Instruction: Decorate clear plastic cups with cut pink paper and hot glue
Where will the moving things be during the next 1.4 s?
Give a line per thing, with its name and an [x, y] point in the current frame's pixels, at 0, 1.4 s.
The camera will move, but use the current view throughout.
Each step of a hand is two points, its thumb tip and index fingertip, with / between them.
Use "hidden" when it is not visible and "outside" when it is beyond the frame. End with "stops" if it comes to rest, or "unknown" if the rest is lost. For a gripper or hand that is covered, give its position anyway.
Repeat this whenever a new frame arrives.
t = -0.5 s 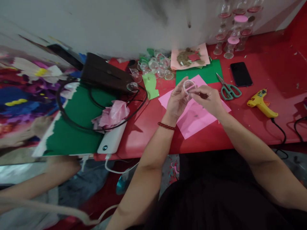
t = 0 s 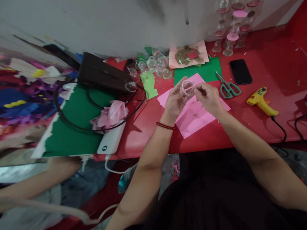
clear plastic cup: [188, 88] [189, 101]
left hand: [184, 86]/[186, 77] [193, 90]/[188, 98]
right hand: [193, 89]/[194, 93] [193, 97]/[189, 96]

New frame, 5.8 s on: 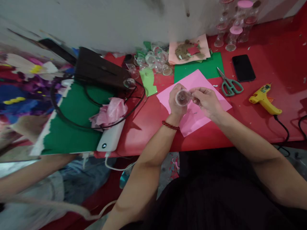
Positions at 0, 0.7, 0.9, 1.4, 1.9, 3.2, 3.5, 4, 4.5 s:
clear plastic cup: [182, 98] [182, 96] [183, 97] [185, 95] [190, 93] [193, 95] stops
right hand: [190, 95]/[190, 93] [189, 93]/[190, 95] [190, 95]/[191, 96] [193, 86]/[196, 89] [198, 93]/[191, 90] [197, 90]/[193, 91] [197, 89]/[193, 90] stops

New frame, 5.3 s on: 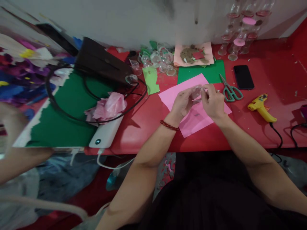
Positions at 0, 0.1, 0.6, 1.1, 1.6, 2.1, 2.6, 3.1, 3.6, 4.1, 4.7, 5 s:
clear plastic cup: [196, 95] [196, 95] [197, 98] [199, 96] [198, 95] [198, 95] [201, 92] [201, 92] [203, 99] [202, 102] [200, 104] [198, 103]
left hand: [197, 87]/[200, 86] [197, 88]/[200, 89] [197, 94]/[195, 97] [198, 90]/[202, 89] [197, 89]/[202, 88] [197, 90]/[202, 88] [201, 93]/[205, 84] [202, 96]/[204, 87] [205, 101]/[205, 100] [205, 102]/[206, 100] [202, 99]/[203, 104] [197, 93]/[201, 102]
right hand: [202, 90]/[200, 90] [200, 93]/[200, 89] [202, 94]/[199, 92] [204, 92]/[201, 88] [204, 92]/[201, 88] [203, 93]/[200, 88] [205, 88]/[202, 85] [195, 88]/[197, 83] [201, 89]/[205, 97] [199, 86]/[203, 97] [197, 81]/[204, 97] [202, 79]/[206, 96]

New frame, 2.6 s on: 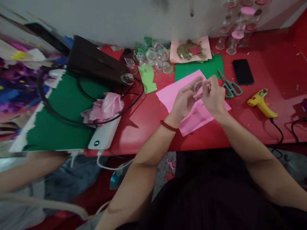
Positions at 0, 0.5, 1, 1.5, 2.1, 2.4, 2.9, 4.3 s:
clear plastic cup: [199, 89] [198, 89] [201, 96] [200, 99] [198, 101] [195, 101] [194, 103] [193, 95]
left hand: [199, 90]/[202, 81] [199, 94]/[201, 84] [202, 98]/[203, 97] [202, 99]/[204, 97] [199, 97]/[201, 101] [195, 90]/[199, 100] [194, 94]/[199, 101] [194, 94]/[194, 90]
right hand: [203, 84]/[200, 82] [192, 85]/[194, 80] [199, 86]/[203, 94] [196, 83]/[201, 94] [194, 78]/[201, 94] [198, 75]/[203, 93] [197, 74]/[203, 85] [193, 84]/[200, 95]

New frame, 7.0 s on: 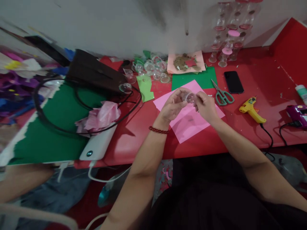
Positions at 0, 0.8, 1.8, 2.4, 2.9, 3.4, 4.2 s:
clear plastic cup: [189, 98] [179, 93] [180, 101] [183, 106] [186, 109] [186, 109] [179, 96]
clear plastic cup with pink contents: hidden [194, 104] [198, 96] [188, 96] [191, 99] [193, 98] [209, 93]
left hand: [189, 102]/[188, 93] [184, 94]/[183, 91] [179, 93]/[181, 99] [188, 96]/[191, 89] [192, 96]/[196, 92] [193, 96]/[194, 98] [181, 91]/[183, 96]
right hand: [189, 94]/[195, 102] [184, 107]/[189, 106] [197, 99]/[197, 92] [190, 98]/[187, 93] [195, 90]/[194, 97] [189, 99]/[186, 96] [207, 83]/[202, 87]

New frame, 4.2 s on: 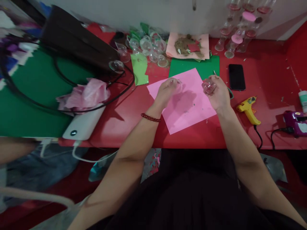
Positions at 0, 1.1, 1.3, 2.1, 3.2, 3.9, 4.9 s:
clear plastic cup with pink contents: [209, 86] [217, 86] [218, 84] [209, 90] [195, 90] [193, 92] [189, 87]
left hand: [178, 80]/[180, 85] [185, 122]/[188, 121] [177, 113]/[179, 114] [170, 82]/[171, 81] [197, 93]/[196, 83] [197, 93]/[195, 86] [195, 90]/[193, 81]
right hand: [207, 75]/[202, 79] [217, 72]/[216, 75] [217, 73]/[216, 76] [205, 85]/[204, 84] [196, 85]/[195, 90] [192, 84]/[191, 84] [193, 89]/[193, 79]

